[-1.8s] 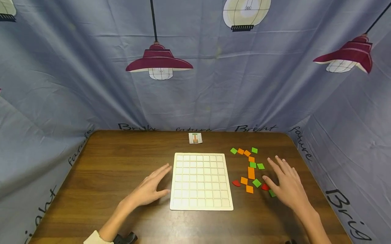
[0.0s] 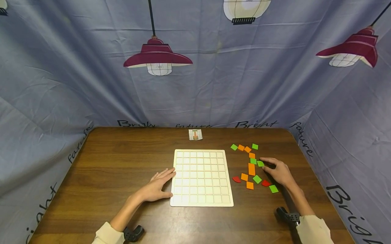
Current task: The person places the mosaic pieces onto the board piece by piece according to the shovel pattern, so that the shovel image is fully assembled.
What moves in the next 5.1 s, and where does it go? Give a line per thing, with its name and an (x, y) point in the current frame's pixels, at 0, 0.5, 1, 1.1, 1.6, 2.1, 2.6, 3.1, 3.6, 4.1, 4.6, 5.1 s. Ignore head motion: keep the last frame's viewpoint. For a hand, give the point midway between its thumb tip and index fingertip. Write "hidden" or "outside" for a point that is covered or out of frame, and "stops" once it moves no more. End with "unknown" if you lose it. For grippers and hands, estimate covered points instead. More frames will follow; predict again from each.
green square tile: (260, 163) (261, 164) (253, 162) (248, 160) (228, 157) (215, 156) (209, 154) stops
right hand: (266, 163) (267, 164) (257, 162) (253, 161) (232, 157) (219, 156) (213, 154) (210, 155) stops

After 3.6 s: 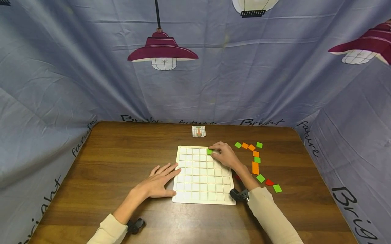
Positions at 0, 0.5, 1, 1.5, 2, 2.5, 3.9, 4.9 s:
green square tile: (260, 145) (260, 145) (260, 145) (260, 145) (260, 145) hidden (251, 140) (209, 148)
right hand: (213, 152) (213, 152) (213, 152) (213, 152) (216, 150) (248, 145) (256, 141) (212, 148)

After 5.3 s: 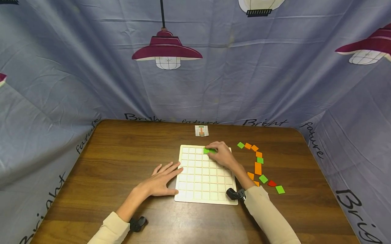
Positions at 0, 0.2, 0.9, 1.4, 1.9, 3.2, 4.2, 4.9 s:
green square tile: (241, 145) (241, 145) (241, 145) (241, 145) (240, 145) (223, 143) (200, 149) (198, 150)
right hand: (210, 151) (209, 151) (212, 149) (234, 143) (246, 146) (228, 144) (204, 149) (202, 151)

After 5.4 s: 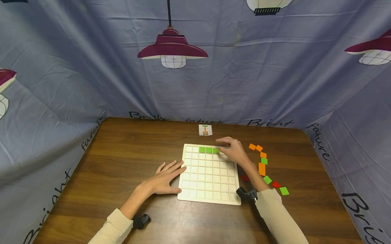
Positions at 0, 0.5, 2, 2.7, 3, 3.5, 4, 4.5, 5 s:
orange square tile: (259, 148) hidden (259, 148) (243, 144) (230, 145) (213, 154) (210, 156) stops
right hand: (220, 145) (249, 150) (264, 148) (248, 144) (234, 146) (218, 154) (214, 157) stops

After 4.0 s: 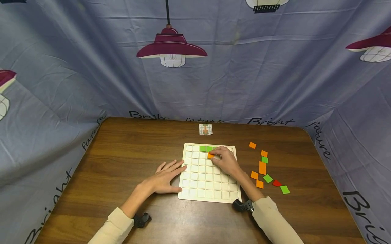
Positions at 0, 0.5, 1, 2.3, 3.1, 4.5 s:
orange square tile: (252, 145) (252, 145) (252, 145) (252, 145) (252, 146) (233, 149)
right hand: (214, 156) (213, 156) (213, 156) (255, 147) (259, 147) (237, 150)

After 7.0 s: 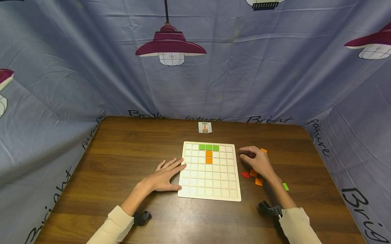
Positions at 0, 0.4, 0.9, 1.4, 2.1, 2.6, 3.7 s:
orange square tile: (265, 150) (265, 150) (263, 151) (263, 151) (262, 150) (246, 149) (213, 166)
right hand: (244, 153) (265, 151) (268, 151) (266, 150) (264, 150) (249, 149) (214, 167)

